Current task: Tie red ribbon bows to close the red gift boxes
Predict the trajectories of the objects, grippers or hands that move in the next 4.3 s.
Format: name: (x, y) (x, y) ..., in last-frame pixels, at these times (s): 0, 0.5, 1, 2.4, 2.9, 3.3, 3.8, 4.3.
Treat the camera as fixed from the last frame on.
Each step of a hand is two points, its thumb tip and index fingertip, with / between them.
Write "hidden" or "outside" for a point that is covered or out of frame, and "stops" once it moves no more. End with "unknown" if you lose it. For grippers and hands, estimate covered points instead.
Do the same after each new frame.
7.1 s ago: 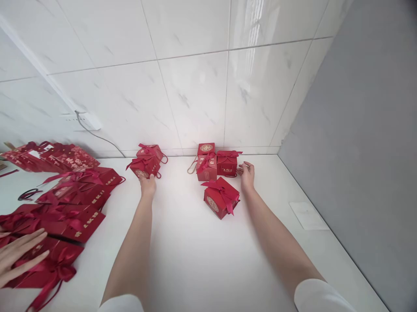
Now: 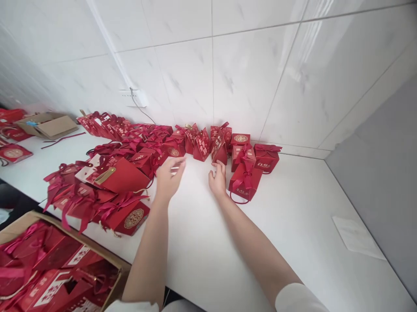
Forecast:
plain red triangular box with gold handle: (124, 177) (119, 178) (115, 180) (213, 162) stops
red hexagonal gift box with gold cord: (128, 217) (128, 217) (128, 217) (128, 217) (143, 231) (159, 177) (161, 166) (161, 166)
large red hexagonal gift box: hidden hidden hidden hidden (101, 211) (117, 194) (133, 177) (133, 177)
right hand: (211, 172)/(211, 164) (210, 175)/(209, 169) (207, 170)/(209, 168) (211, 172)/(222, 159) (148, 263)/(128, 272) (167, 195)/(151, 189) (170, 209)/(162, 200) (243, 186)/(263, 162)

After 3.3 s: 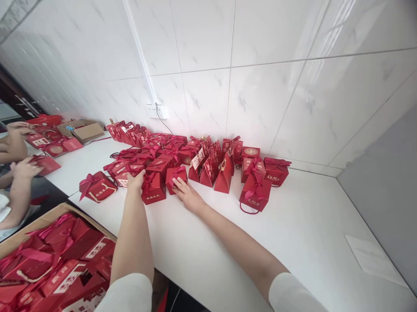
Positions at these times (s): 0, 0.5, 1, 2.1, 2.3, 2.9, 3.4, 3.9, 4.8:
red hexagonal gift box with bow and gold emblem: (255, 192) (255, 192) (256, 188) (248, 200) (248, 200) (249, 200) (250, 198) (250, 209) (246, 213)
red hexagonal gift box with gold cord: (176, 179) (178, 169) stops
large red hexagonal gift box: (139, 191) (154, 177) stops
right hand: (183, 196)/(170, 189) (188, 207)/(181, 198) (256, 193)/(276, 173) (272, 193)/(267, 204) (270, 200)/(267, 205) (241, 217)/(237, 209) (252, 217)/(246, 208) (260, 214)/(258, 215) (248, 233)/(249, 242)

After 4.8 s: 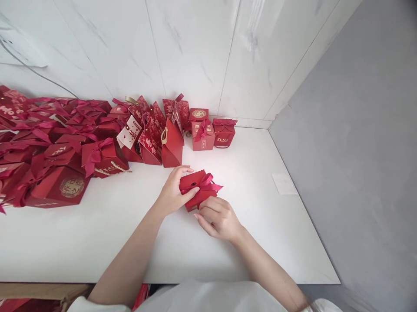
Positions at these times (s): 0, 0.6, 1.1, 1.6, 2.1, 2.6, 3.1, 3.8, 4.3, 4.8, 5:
left hand: (196, 187)/(194, 172) (182, 183)/(176, 196) (182, 177)/(176, 188) (186, 178)/(181, 185) (184, 177)/(181, 187) (181, 177)/(174, 187) (190, 182)/(194, 180) (192, 181)/(193, 182) (194, 187)/(194, 182) (193, 195)/(199, 189) (190, 190)/(198, 184)
right hand: (198, 214)/(200, 221) (221, 173)/(215, 183) (216, 180)/(215, 187) (212, 191)/(211, 185) (197, 201)/(196, 178) (216, 189)/(209, 177) (197, 204)/(188, 201) (198, 208)/(184, 203) (206, 189)/(210, 180) (211, 182)/(211, 187) (211, 181)/(211, 186)

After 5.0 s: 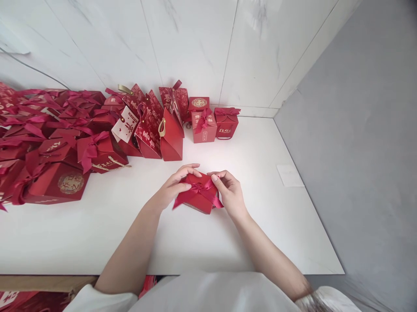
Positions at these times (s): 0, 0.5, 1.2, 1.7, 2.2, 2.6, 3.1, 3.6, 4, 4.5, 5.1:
left hand: (190, 185)/(199, 179) (193, 187)/(200, 184) (195, 179)/(192, 181) (178, 167)/(173, 177) (186, 186)/(184, 192) (182, 184)/(173, 192) (183, 184)/(183, 181) (190, 180)/(199, 183) (201, 186)/(200, 183) (187, 170)/(187, 162) (189, 178)/(179, 188)
right hand: (213, 175)/(213, 180) (212, 175)/(211, 180) (211, 177)/(210, 181) (215, 176)/(217, 188) (213, 184)/(221, 193) (215, 183)/(222, 192) (222, 174)/(221, 186) (220, 177)/(212, 181) (211, 188)/(216, 191) (216, 180)/(219, 186) (220, 175)/(220, 188)

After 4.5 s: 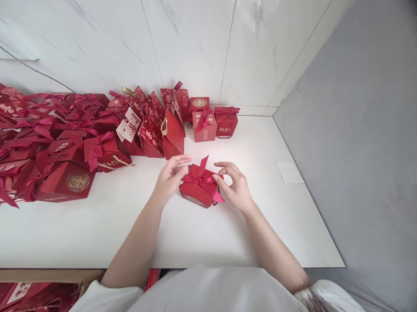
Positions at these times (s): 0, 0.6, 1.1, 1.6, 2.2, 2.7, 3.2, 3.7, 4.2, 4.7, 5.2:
red hexagonal gift box with bow and gold emblem: (199, 185) (201, 186) (201, 180) (202, 167) (204, 165) (203, 164) (205, 164) (205, 164) (214, 159) (200, 159) (211, 163)
left hand: (188, 167)/(188, 159) (191, 174)/(181, 184) (189, 198)/(190, 160) (193, 166)/(196, 160) (189, 165)/(190, 154) (189, 165)/(190, 154) (188, 172)/(193, 155) (190, 171)/(194, 154) (209, 182)/(194, 153) (182, 168)/(198, 156) (189, 163)/(204, 162)
right hand: (216, 176)/(219, 181) (220, 171)/(220, 184) (221, 176)/(218, 160) (215, 171)/(214, 155) (218, 167)/(214, 157) (217, 168)/(214, 158) (217, 168)/(214, 162) (218, 167)/(216, 160) (215, 174)/(235, 153) (218, 176)/(217, 160) (224, 169)/(218, 157)

